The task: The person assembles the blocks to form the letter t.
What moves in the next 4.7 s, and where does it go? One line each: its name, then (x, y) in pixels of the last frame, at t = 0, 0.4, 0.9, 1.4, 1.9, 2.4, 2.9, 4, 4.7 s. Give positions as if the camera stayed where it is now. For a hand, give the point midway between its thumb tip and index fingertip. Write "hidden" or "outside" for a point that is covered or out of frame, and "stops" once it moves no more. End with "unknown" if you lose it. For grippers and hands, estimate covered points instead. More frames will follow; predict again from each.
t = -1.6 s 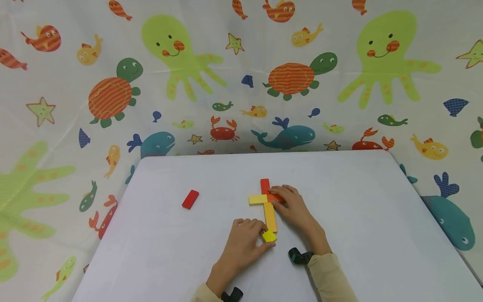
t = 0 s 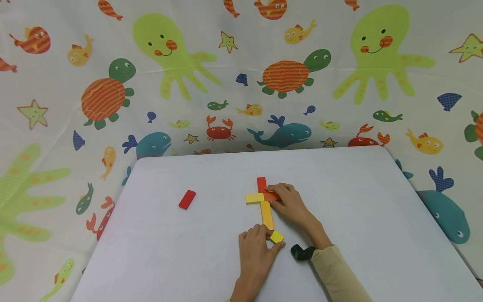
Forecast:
left hand: (275, 242) (275, 241) (275, 242) (268, 240) (270, 228) (273, 231) (273, 232) (259, 197) (261, 197)
right hand: (263, 196) (263, 197) (263, 197) (263, 197) (263, 197) (263, 196) (263, 196) (265, 195) (270, 209)

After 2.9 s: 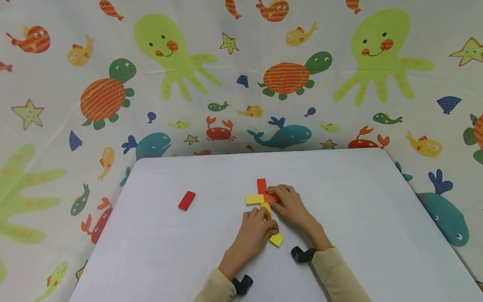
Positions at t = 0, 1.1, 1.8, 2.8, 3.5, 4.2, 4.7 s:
left hand: (274, 234) (259, 198) (261, 198) (261, 199) (246, 189) (194, 187) (183, 197)
right hand: (263, 198) (265, 196) (271, 210) (270, 225) (268, 204) (262, 197) (261, 198)

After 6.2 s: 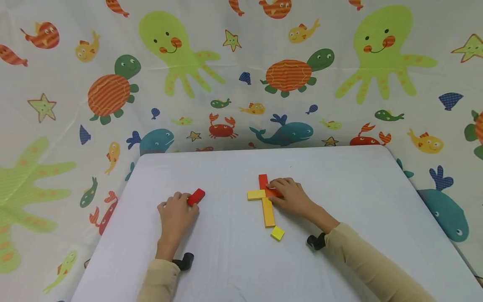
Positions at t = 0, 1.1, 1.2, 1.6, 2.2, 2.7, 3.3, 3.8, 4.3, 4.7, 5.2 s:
dark red rectangular block: (195, 197) (234, 198) (239, 199) (254, 204) (267, 212) (279, 220) (293, 227) (297, 233) stops
left hand: (187, 202) (226, 203) (230, 203) (245, 208) (258, 216) (270, 223) (285, 231) (289, 238) stops

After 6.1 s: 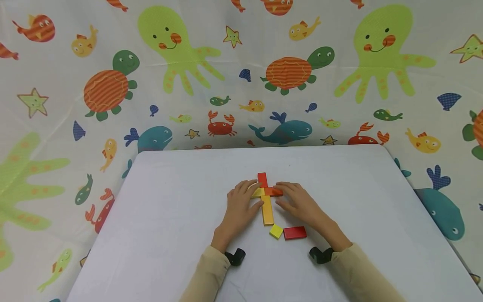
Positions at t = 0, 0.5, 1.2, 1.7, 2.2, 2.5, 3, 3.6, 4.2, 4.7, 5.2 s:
right hand: (271, 197) (266, 206) (271, 217) (273, 232) (272, 232) (274, 234) (284, 237) stops

